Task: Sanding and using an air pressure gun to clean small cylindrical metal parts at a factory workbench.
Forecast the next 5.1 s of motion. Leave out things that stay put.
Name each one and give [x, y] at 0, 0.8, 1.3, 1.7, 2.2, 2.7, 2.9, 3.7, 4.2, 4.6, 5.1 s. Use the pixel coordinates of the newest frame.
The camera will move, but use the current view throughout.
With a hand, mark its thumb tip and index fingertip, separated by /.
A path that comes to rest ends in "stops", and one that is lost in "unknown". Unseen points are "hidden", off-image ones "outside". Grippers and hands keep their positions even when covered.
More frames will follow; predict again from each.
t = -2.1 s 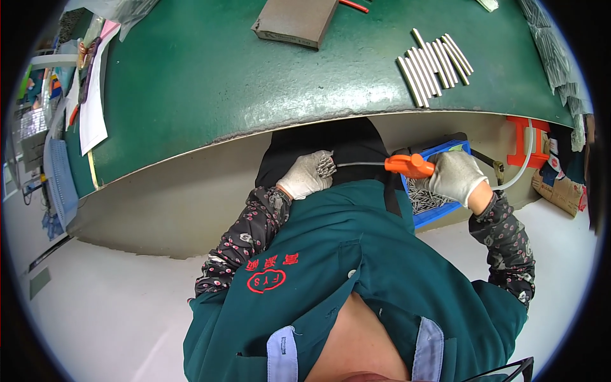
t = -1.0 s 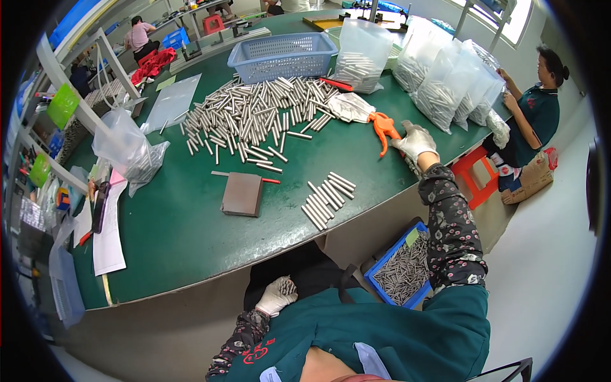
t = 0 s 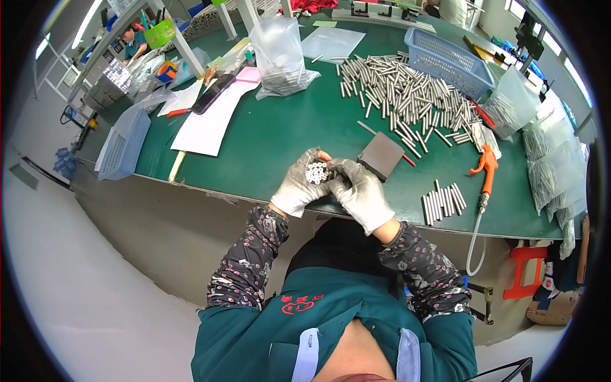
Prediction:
bundle of metal pins: [318, 173] [318, 173] [251, 70] hidden hidden hidden hidden hidden hidden hidden hidden
small batch of metal pins: [443, 202] [443, 202] [443, 202] [443, 202] [443, 202] [443, 202] [436, 201] [451, 191] [455, 180] [496, 175] [487, 208]
left hand: [333, 187]/[327, 156] [331, 181]/[324, 158] [255, 57]/[249, 54] [265, 50]/[263, 46] [251, 40]/[252, 35] [343, 142]/[359, 131] [355, 165]/[366, 157] [330, 169]/[340, 163] [327, 165]/[336, 159] [314, 165]/[320, 160] [360, 269]/[364, 251]
right hand: [333, 184]/[332, 168] [337, 177]/[337, 164] [354, 218]/[350, 207] [348, 227]/[343, 215] [348, 240]/[338, 225] [427, 211]/[454, 181] [424, 211]/[439, 182] [448, 203]/[446, 184] [454, 194]/[449, 186] [484, 185]/[484, 171] [481, 217]/[478, 200]

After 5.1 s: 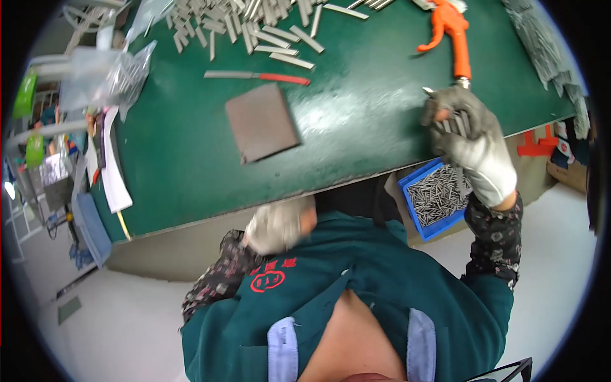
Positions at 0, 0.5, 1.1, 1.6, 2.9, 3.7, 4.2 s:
small batch of metal pins: [454, 122] [426, 172] [414, 215] hidden hidden hidden hidden
left hand: [306, 220]/[303, 198] [292, 213]/[296, 205] [398, 200]/[383, 164] [201, 115]/[183, 106] outside outside outside
right hand: [446, 140]/[434, 112] [419, 194]/[408, 163] [387, 205]/[370, 189] unknown

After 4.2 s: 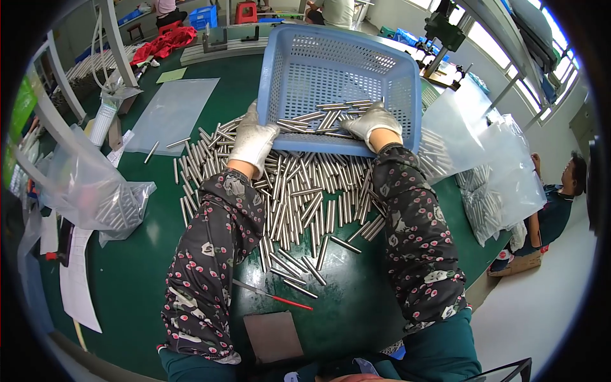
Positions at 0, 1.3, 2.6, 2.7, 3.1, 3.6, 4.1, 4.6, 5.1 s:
handful of steel pins: [329, 118] [337, 119] [322, 128] [326, 128] [312, 125] [314, 127] [314, 125] [377, 93] [337, 180]
left hand: [274, 128]/[265, 99] [277, 127]/[263, 101] [274, 128]/[262, 102] [275, 128]/[263, 102] [277, 126]/[263, 101] [278, 126]/[264, 101] [279, 126]/[266, 101] [280, 104]/[260, 83] [292, 199]/[303, 172]
right hand: [349, 125]/[378, 109] [365, 104]/[365, 94] [364, 147]/[364, 141] [364, 143]/[365, 138] [335, 127]/[328, 118] [338, 136]/[332, 130] [337, 135]/[327, 117] [370, 81]/[368, 82] [319, 188]/[316, 170]

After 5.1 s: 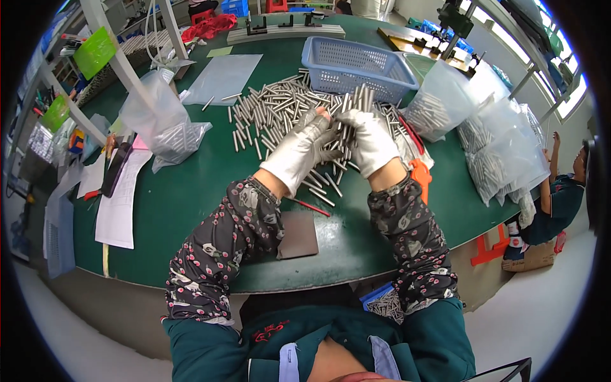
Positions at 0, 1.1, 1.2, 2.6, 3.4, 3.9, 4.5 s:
handful of steel pins: [351, 119] [249, 190] [249, 190] [244, 202] stops
brown sanding block: [297, 235] [297, 235] [297, 235] [278, 239] [315, 194] stops
left hand: [320, 118]/[327, 110] [249, 179]/[251, 173] [252, 180]/[253, 173] [259, 213]/[244, 175] [260, 216]/[235, 165] [258, 219]/[230, 165] [255, 214]/[233, 167]
right hand: [338, 116]/[336, 106] [325, 155]/[328, 153] [327, 157]/[329, 154] [275, 244]/[268, 197] [249, 208]/[250, 187] [255, 203]/[252, 187] [264, 191]/[263, 186]

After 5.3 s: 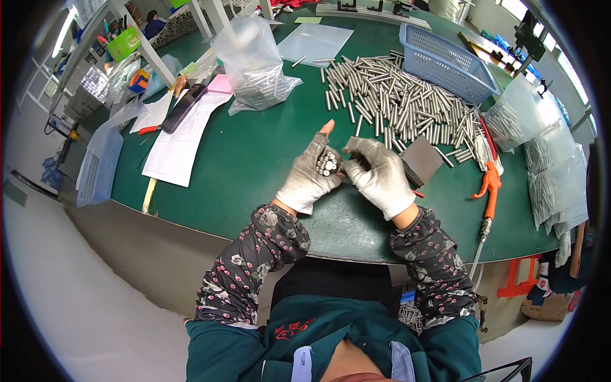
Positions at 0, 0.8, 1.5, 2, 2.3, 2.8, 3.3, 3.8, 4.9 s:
handful of steel pins: [328, 162] [328, 164] [329, 164] [331, 164] [331, 165] [331, 165] [336, 174] [328, 172] [320, 168]
left hand: [348, 181]/[328, 124] [343, 183]/[330, 124] [346, 182]/[329, 126] [355, 184]/[325, 121] [355, 181]/[323, 119] [353, 185]/[319, 117] [331, 152]/[337, 134] [348, 192]/[314, 126] [323, 160]/[317, 135]
right hand: [355, 162]/[350, 151] [367, 147]/[366, 138] [351, 171]/[345, 160] [342, 167]/[342, 152] [334, 180]/[332, 166] [333, 178]/[326, 157] [335, 189]/[337, 154] [317, 183]/[321, 159] [346, 163]/[343, 148]

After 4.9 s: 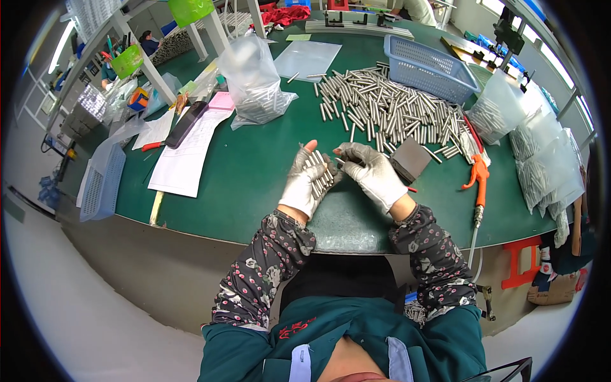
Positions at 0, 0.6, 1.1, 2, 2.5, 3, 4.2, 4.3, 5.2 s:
handful of steel pins: [319, 174] [315, 172] [294, 167] stops
left hand: [321, 165]/[314, 143] [319, 160]/[316, 140] [282, 151]/[281, 141] [277, 151]/[282, 142] [279, 150]/[283, 145] [274, 150]/[277, 147] [275, 150]/[277, 145] stops
right hand: [343, 166]/[339, 153] [327, 158]/[322, 144] [316, 186]/[317, 176] [308, 178]/[312, 169] [311, 176]/[311, 179] [317, 178]/[316, 170] [314, 183]/[312, 177] [309, 185]/[310, 180] [307, 178]/[310, 185]

